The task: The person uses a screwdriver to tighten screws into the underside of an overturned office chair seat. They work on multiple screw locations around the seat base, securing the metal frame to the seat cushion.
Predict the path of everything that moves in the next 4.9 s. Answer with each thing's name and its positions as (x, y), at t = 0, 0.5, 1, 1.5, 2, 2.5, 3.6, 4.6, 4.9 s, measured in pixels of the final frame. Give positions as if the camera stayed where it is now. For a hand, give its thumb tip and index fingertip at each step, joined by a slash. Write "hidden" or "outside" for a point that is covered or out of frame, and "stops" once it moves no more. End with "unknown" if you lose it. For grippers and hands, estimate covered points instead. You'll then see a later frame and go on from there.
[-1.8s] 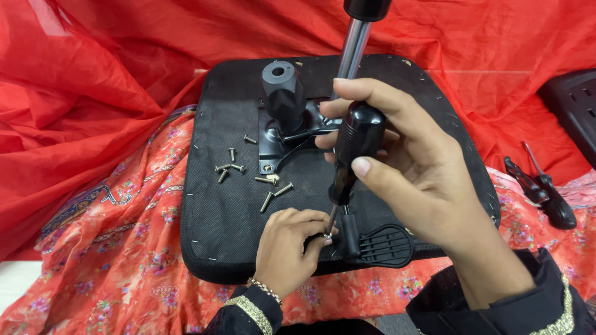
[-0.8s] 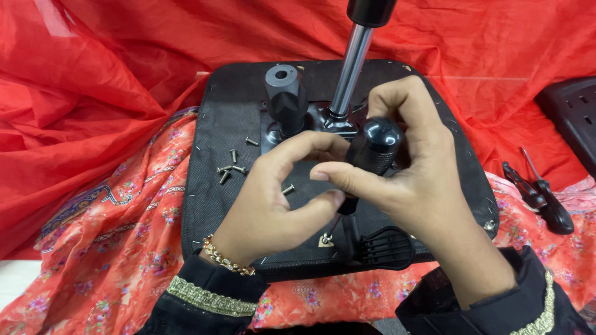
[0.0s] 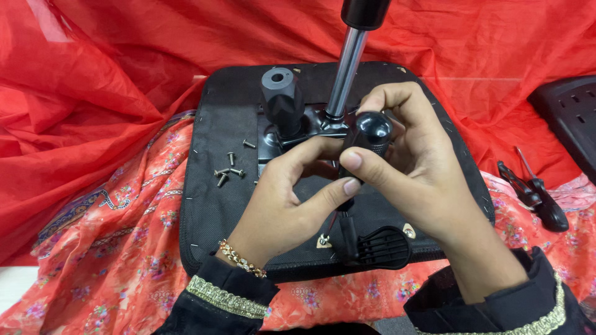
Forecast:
large black-handled screwdriver: (356, 168) (353, 170) (378, 177) (374, 183) (371, 178) (370, 176) (368, 174) (365, 172) (371, 177)
small silver screw: (323, 240) hidden hidden hidden hidden hidden hidden (334, 245) (334, 246)
left hand: (357, 188)/(356, 155) (376, 190)/(349, 152) (386, 202)/(372, 159) (384, 211)/(365, 174) (389, 213)/(366, 169) (378, 208)/(357, 175) (388, 219)/(364, 177) (341, 250)/(331, 240) (335, 249)/(335, 239)
right hand: (344, 153)/(361, 109) (363, 154)/(368, 112) (366, 177)/(381, 135) (364, 188)/(380, 148) (355, 185)/(364, 142) (364, 189)/(371, 137) (351, 187)/(374, 132) (379, 152)/(370, 101) (384, 161)/(374, 112)

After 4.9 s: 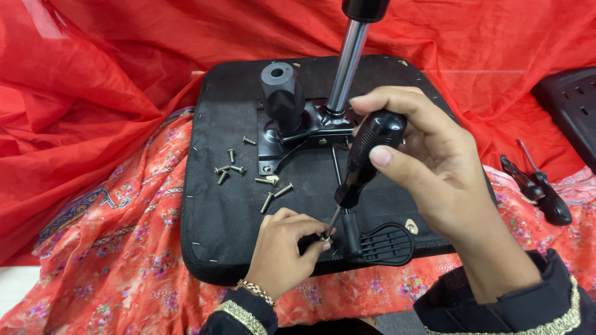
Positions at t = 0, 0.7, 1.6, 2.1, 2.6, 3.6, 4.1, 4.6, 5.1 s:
left hand: (328, 244)/(328, 234) (325, 242)/(324, 234) (330, 249)/(324, 232) (325, 242)/(324, 232) (331, 242)/(321, 235) (377, 199)/(359, 163) (372, 193)/(355, 169) (365, 198)/(364, 174) (356, 189)/(359, 173)
right hand: (373, 152)/(362, 102) (362, 154)/(354, 99) (374, 152)/(362, 100) (360, 153)/(347, 103) (336, 163)/(341, 124) (363, 155)/(362, 131) (343, 163)/(357, 133) (346, 177)/(378, 137) (368, 171)/(361, 124)

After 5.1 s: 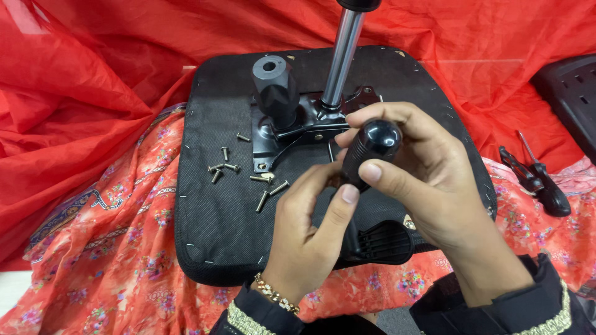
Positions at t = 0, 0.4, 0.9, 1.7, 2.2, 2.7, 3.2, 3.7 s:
large black-handled screwdriver: (359, 169) (367, 176) (366, 173) (355, 175) (364, 178) (346, 171) (354, 177) (355, 169)
left hand: (352, 188)/(355, 170) (357, 187)/(355, 168) (369, 201)/(353, 168) (343, 179)/(348, 163) (361, 186)/(358, 179) (339, 172)/(351, 160) (331, 165)/(349, 190) (362, 179)/(365, 162)
right hand: (364, 169)/(357, 118) (381, 162)/(356, 127) (341, 170)/(367, 134) (381, 130)/(365, 98) (340, 166)/(362, 138) (367, 143)/(348, 115) (401, 128)/(328, 128) (367, 145)/(348, 115)

